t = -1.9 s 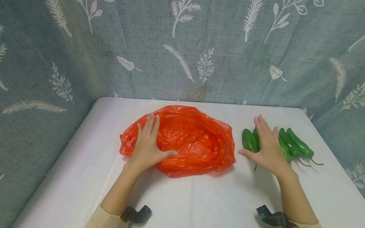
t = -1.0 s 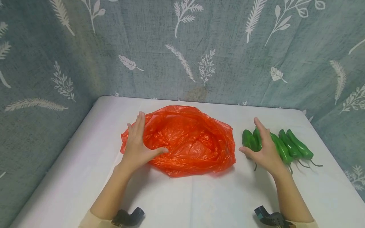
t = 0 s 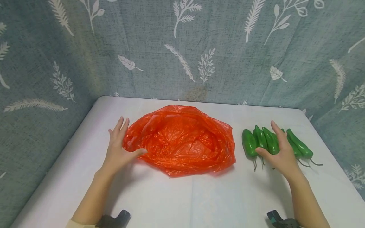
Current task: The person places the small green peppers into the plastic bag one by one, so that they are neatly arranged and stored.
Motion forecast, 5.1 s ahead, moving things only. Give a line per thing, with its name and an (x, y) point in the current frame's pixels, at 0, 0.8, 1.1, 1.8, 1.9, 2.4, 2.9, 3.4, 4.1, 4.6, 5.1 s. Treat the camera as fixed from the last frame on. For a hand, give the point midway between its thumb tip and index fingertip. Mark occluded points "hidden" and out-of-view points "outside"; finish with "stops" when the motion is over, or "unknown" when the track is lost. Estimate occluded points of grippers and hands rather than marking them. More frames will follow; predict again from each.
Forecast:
small green pepper: (301, 144) (301, 144) (301, 144) (301, 144) (301, 144) (301, 144) (300, 143) (306, 143) (308, 142) (309, 138) (306, 137)
left hand: (134, 133) (133, 138) (134, 140) stops
right hand: (258, 135) (279, 137) (284, 138) (299, 140) (300, 140) (303, 145) (302, 148) (305, 149) (310, 148) (309, 146) (307, 145)

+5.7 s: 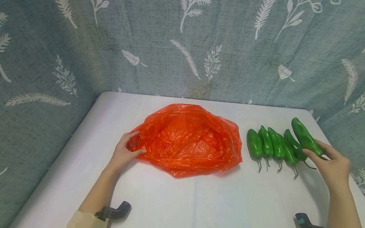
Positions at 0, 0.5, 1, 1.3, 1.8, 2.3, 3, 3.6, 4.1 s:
small green pepper: (306, 137) (296, 133) (284, 127) (273, 124) (253, 117) (223, 116) (195, 124) (191, 128) (192, 128)
right hand: (305, 144) (296, 140) (284, 134) (273, 131) (253, 123) (224, 122) (197, 127) (192, 128) (191, 128)

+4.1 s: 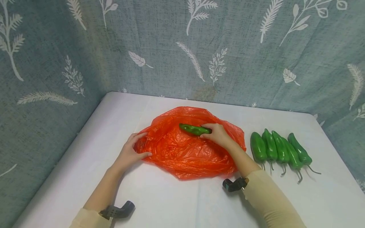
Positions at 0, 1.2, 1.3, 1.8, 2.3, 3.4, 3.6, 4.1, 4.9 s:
right hand: (195, 130) (198, 130) (199, 131) (215, 133) (233, 134) (268, 135) (274, 137) (289, 138) (304, 143)

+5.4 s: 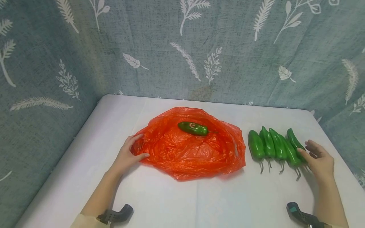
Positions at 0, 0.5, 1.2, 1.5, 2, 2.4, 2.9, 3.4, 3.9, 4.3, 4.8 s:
small green pepper: (297, 144) (302, 146) (306, 145) (307, 142) (306, 140) (306, 136) (301, 131) (296, 129) (282, 128) (270, 124) (250, 121)
right hand: (298, 144) (298, 149) (301, 147) (303, 146) (301, 143) (299, 140) (296, 136) (292, 134) (277, 132) (265, 126) (245, 124)

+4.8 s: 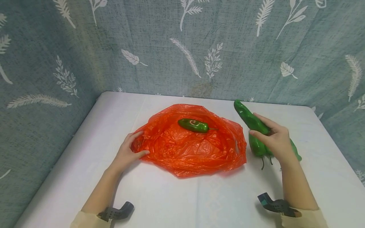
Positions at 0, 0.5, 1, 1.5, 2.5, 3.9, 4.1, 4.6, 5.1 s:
small green pepper: (252, 118) (232, 121) (216, 125) (200, 128) (194, 132) stops
right hand: (246, 121) (228, 125) (213, 129) (199, 131) (192, 134) (195, 129) (197, 127) (204, 127) (214, 128)

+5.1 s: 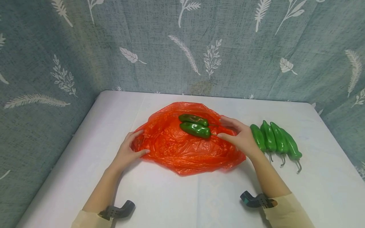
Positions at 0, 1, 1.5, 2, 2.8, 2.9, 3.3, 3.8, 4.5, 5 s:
right hand: (214, 126) (239, 130) (250, 130) (263, 130) (284, 133) (285, 134) (292, 137) (292, 140) (288, 146) (291, 147)

